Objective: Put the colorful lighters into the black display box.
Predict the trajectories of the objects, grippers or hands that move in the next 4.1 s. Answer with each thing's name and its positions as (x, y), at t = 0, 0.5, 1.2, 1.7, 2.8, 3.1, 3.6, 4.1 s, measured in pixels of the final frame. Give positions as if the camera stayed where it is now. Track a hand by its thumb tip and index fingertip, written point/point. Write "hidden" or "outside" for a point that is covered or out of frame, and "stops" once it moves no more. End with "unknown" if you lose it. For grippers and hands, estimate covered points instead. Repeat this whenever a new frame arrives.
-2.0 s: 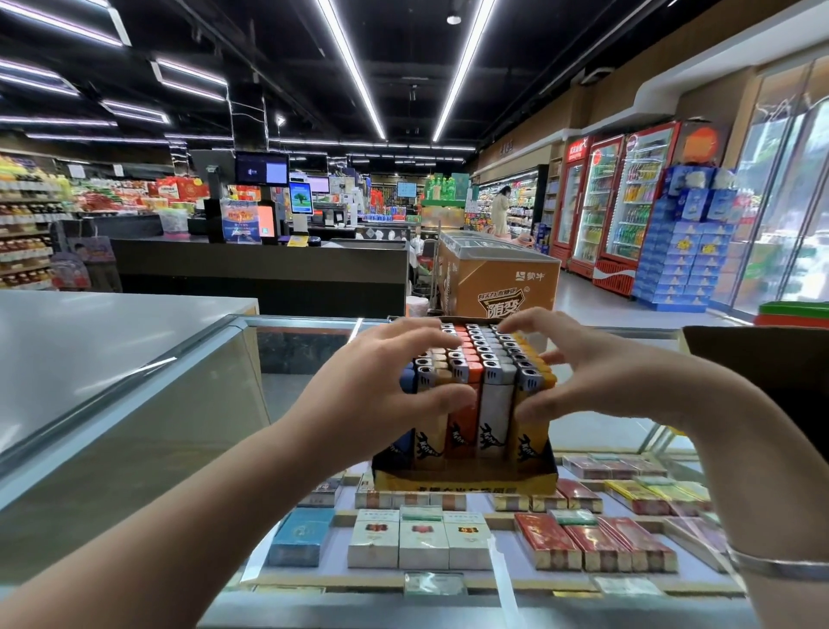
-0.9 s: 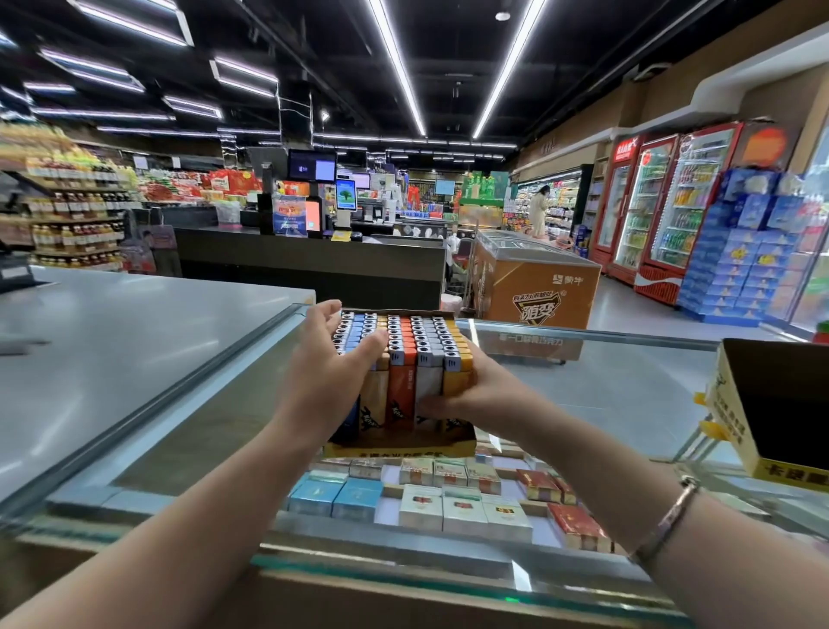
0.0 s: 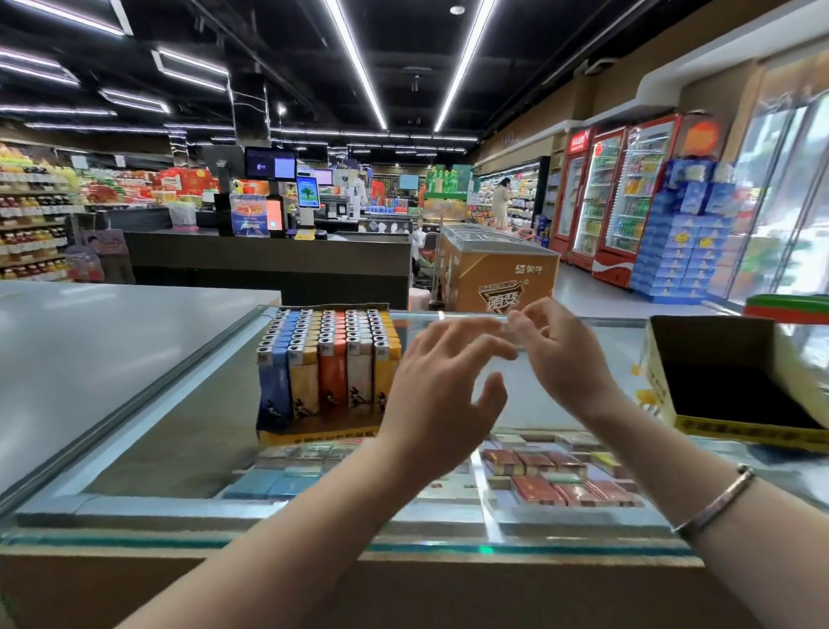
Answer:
black and yellow cardboard display box: (732, 383) (732, 383) (553, 344) (528, 370) (546, 370) stops
yellow lighter: hidden hidden (707, 370) (707, 370) (646, 363) (634, 352) (567, 277) (545, 299)
yellow lighter: hidden hidden (731, 379) (731, 379) (638, 374) (630, 366) (583, 308) (568, 343)
yellow lighter: hidden hidden (702, 399) (702, 399) hidden hidden (596, 272) (567, 299)
left hand: (517, 373)/(524, 353) (735, 427)/(696, 377) (509, 370)/(502, 345) (487, 380)/(475, 326) (499, 382)/(492, 327) (495, 383)/(488, 325) (499, 370)/(505, 331) (534, 354)/(536, 312)
right hand: (527, 310)/(530, 320) (771, 394)/(797, 348) (606, 361)/(589, 326) (566, 378)/(562, 353) (643, 397)/(640, 372) (638, 386)/(636, 367) (536, 294)/(536, 287) (521, 310)/(519, 324)

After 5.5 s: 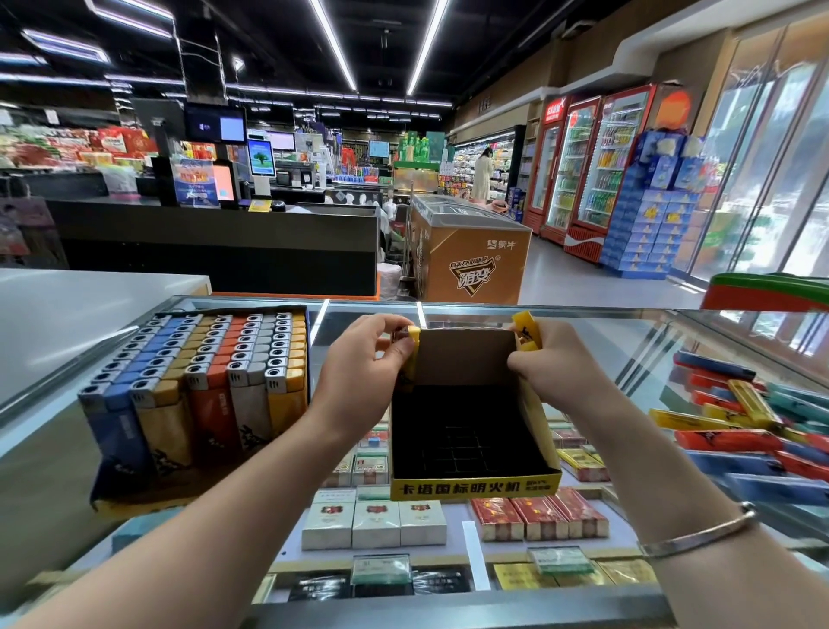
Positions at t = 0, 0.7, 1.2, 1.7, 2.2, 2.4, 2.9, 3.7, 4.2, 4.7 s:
yellow lighter: (411, 354) (417, 342) hidden hidden hidden hidden (467, 384) stops
yellow lighter: (525, 332) (549, 343) (477, 332) (424, 355) (418, 358) (418, 364) (471, 392) stops
yellow lighter: (532, 337) (570, 289) (528, 314) (545, 310) (507, 333) (508, 340) (519, 327) (429, 313) (420, 362) (434, 360)
left hand: (413, 335)/(422, 325) (424, 347)/(430, 335) (468, 357)/(466, 331) (427, 332)/(440, 303) (420, 339)/(434, 325) (419, 348)/(433, 333) (474, 364)/(469, 327) (416, 306)/(425, 283) (428, 342)/(441, 322) (431, 368)/(433, 319)
right hand: (509, 359)/(509, 360) (531, 273)/(529, 314) (494, 299)/(502, 317) (508, 289)/(496, 327) (473, 318)/(470, 342) (475, 314)/(469, 347) (539, 270)/(477, 303) (497, 350)/(483, 324) (514, 365)/(486, 343) (523, 357)/(495, 334)

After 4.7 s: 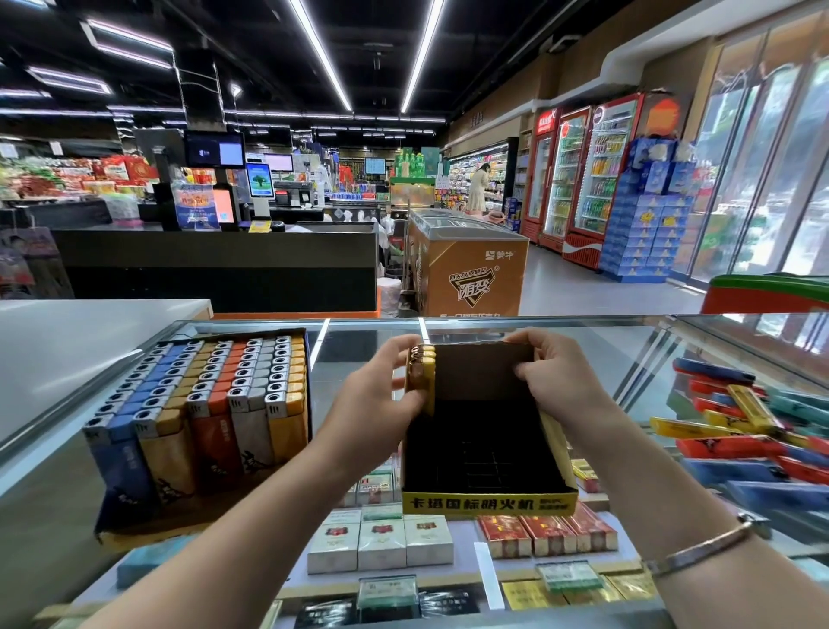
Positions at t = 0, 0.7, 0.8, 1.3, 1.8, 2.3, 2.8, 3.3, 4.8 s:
black and yellow cardboard display box: (483, 431) (532, 457) (533, 458) (537, 462) (517, 447) (494, 446) (495, 450) (495, 450) (464, 449)
yellow lighter: (427, 383) (469, 421) (469, 421) (469, 421) (469, 421) (469, 421) (469, 421) (469, 421) hidden
blue lighter: (731, 471) (731, 471) (731, 471) (683, 445) (607, 396) (496, 339) (479, 346) (446, 331) (425, 388)
yellow lighter: (693, 429) (693, 429) (693, 429) (658, 424) (596, 405) (502, 294) (506, 340) (565, 319) (510, 338)
orange-red lighter: (727, 447) (727, 447) (727, 447) (676, 426) (619, 386) hidden hidden hidden hidden
blue lighter: (780, 497) (780, 497) (780, 497) (695, 460) (614, 417) (518, 309) (530, 331) (606, 299) (526, 326)
left hand: (430, 386)/(430, 337) (473, 401)/(463, 350) (473, 400)/(465, 350) (471, 401)/(462, 349) (451, 396)/(442, 343) (437, 396)/(441, 347) (494, 398)/(482, 345) (414, 331)/(427, 305) (427, 351)/(441, 340)
right hand: (521, 370)/(492, 349) (643, 367)/(628, 352) (720, 408)/(681, 382) (709, 476)/(658, 451) (621, 429)/(613, 414) (475, 330)/(478, 321) (474, 331)/(471, 326) (536, 307)/(543, 311) (506, 360)/(516, 354)

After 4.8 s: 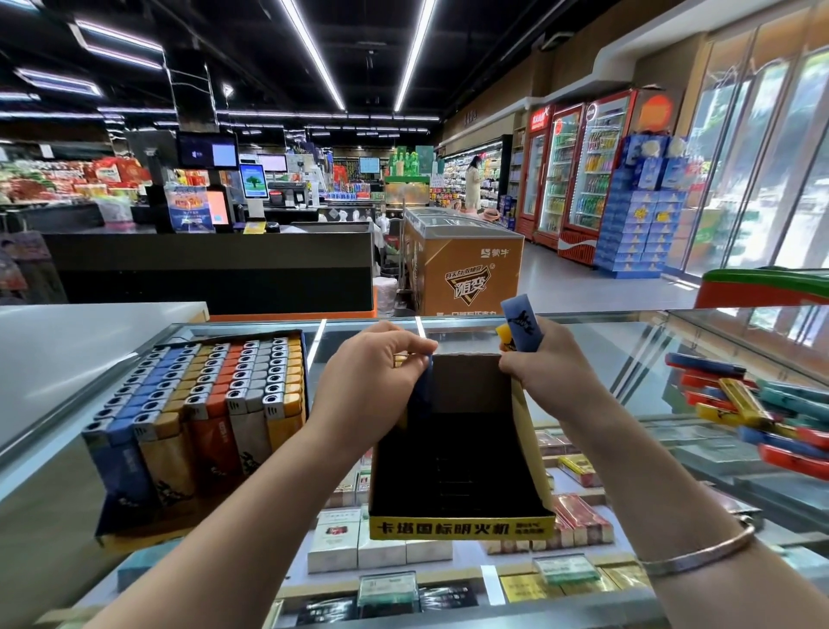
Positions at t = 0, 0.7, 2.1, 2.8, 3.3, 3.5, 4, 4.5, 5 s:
black and yellow cardboard display box: (461, 446) (465, 455) (477, 444) (471, 434) (467, 434) (463, 433) (453, 429) (462, 433) (472, 440)
blue lighter: (422, 386) (422, 378) hidden (440, 373) (440, 373) (440, 373) (440, 373) (440, 373) hidden
yellow lighter: (505, 336) (539, 320) (426, 380) (414, 387) (413, 388) (411, 389) (411, 379) stops
orange-red lighter: hidden (557, 278) hidden hidden hidden hidden hidden (550, 332) (483, 355)
blue lighter: (521, 324) (574, 295) (517, 331) (526, 328) (526, 329) (526, 329) (525, 329) (588, 296) (537, 314)
left hand: (423, 350)/(437, 339) (436, 368)/(437, 347) (428, 347)/(445, 331) (417, 360)/(428, 349) (409, 358)/(422, 347) (406, 359)/(416, 347) (404, 366)/(417, 347) (409, 373)/(420, 362) (480, 396)/(470, 345)
right hand: (501, 358)/(511, 351) (515, 294)/(523, 307) (500, 359)/(490, 354) (510, 355)/(505, 350) (510, 356)/(504, 351) (509, 355)/(504, 351) (509, 358)/(505, 354) (528, 285)/(519, 315) (485, 320)/(482, 321)

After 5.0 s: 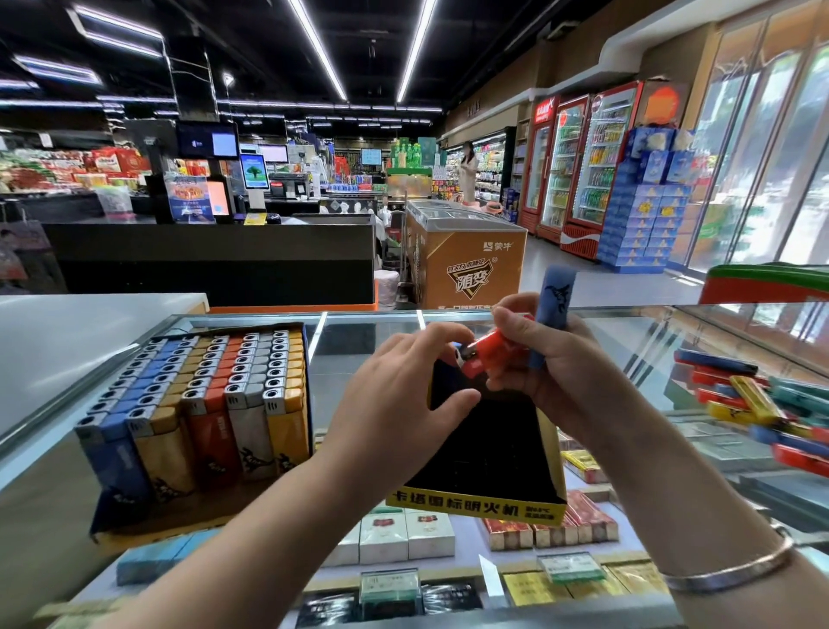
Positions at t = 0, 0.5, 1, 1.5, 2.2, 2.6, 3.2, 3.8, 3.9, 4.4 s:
black and yellow cardboard display box: (479, 441) (479, 441) (457, 449) (456, 449) (453, 451) (453, 450) (451, 449) (448, 445) (448, 445) (478, 443)
orange-red lighter: (492, 350) (482, 367) (456, 366) (456, 378) (464, 379) (459, 377) (457, 378) (465, 378) (465, 379) (475, 380)
blue lighter: (552, 309) (584, 292) (532, 323) (527, 324) (527, 325) (526, 323) (527, 323) (529, 323) stops
left hand: (488, 392)/(479, 340) (493, 369)/(478, 341) (454, 360)/(439, 329) (450, 369)/(457, 342) (451, 355)/(465, 341) (443, 355)/(457, 343) (443, 354)/(457, 341) (457, 350)/(471, 346) (455, 350)/(473, 339) (460, 375)/(465, 332)
right hand: (495, 314)/(491, 315) (522, 293)/(528, 319) (502, 373)/(490, 357) (497, 374)/(486, 361) (500, 372)/(485, 361) (498, 372)/(486, 360) (499, 372)/(485, 359) (502, 368)/(486, 356) (502, 367)/(487, 355) (506, 360)/(495, 349)

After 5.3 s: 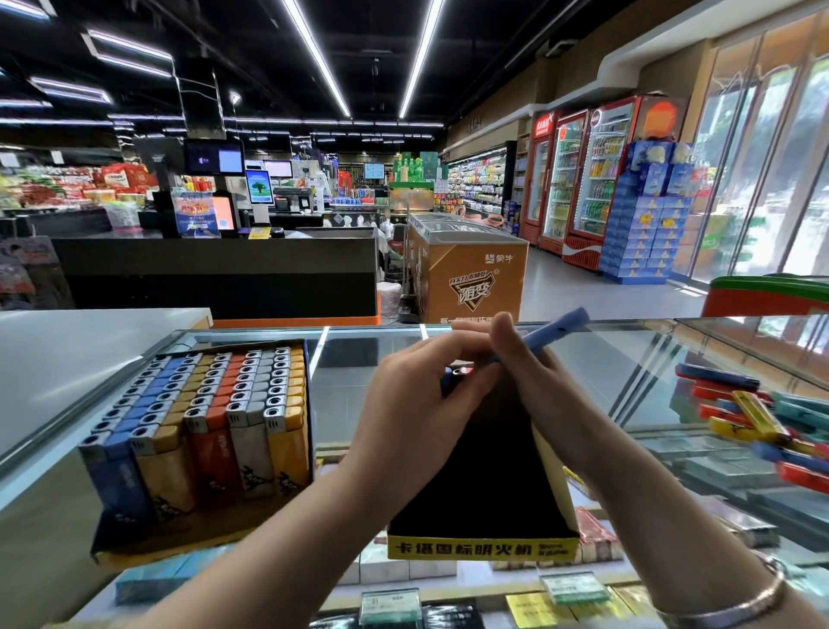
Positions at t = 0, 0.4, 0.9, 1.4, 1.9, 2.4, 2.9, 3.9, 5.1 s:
black and yellow cardboard display box: (482, 467) (479, 463) (480, 461) (493, 458) (508, 450) (539, 467) stops
blue lighter: (544, 336) (461, 365) (445, 396) (456, 396) (492, 418) stops
bunch of yellow lighters: (754, 418) (754, 418) (754, 418) (754, 418) (754, 418) (745, 415) (706, 426) (677, 399) (740, 428)
left hand: (500, 366)/(509, 339) (446, 349)/(453, 318) (452, 383)/(469, 360) (464, 411)/(482, 369) (476, 417)/(481, 367) (500, 423)/(506, 376) stops
right hand: (504, 324)/(435, 344) (488, 364)/(481, 367) (482, 366)/(476, 367) (491, 363)/(488, 364) (562, 349)/(561, 341) (720, 431)/(745, 421) (718, 424)/(704, 403) (690, 405)/(682, 397) (779, 451)/(752, 428)

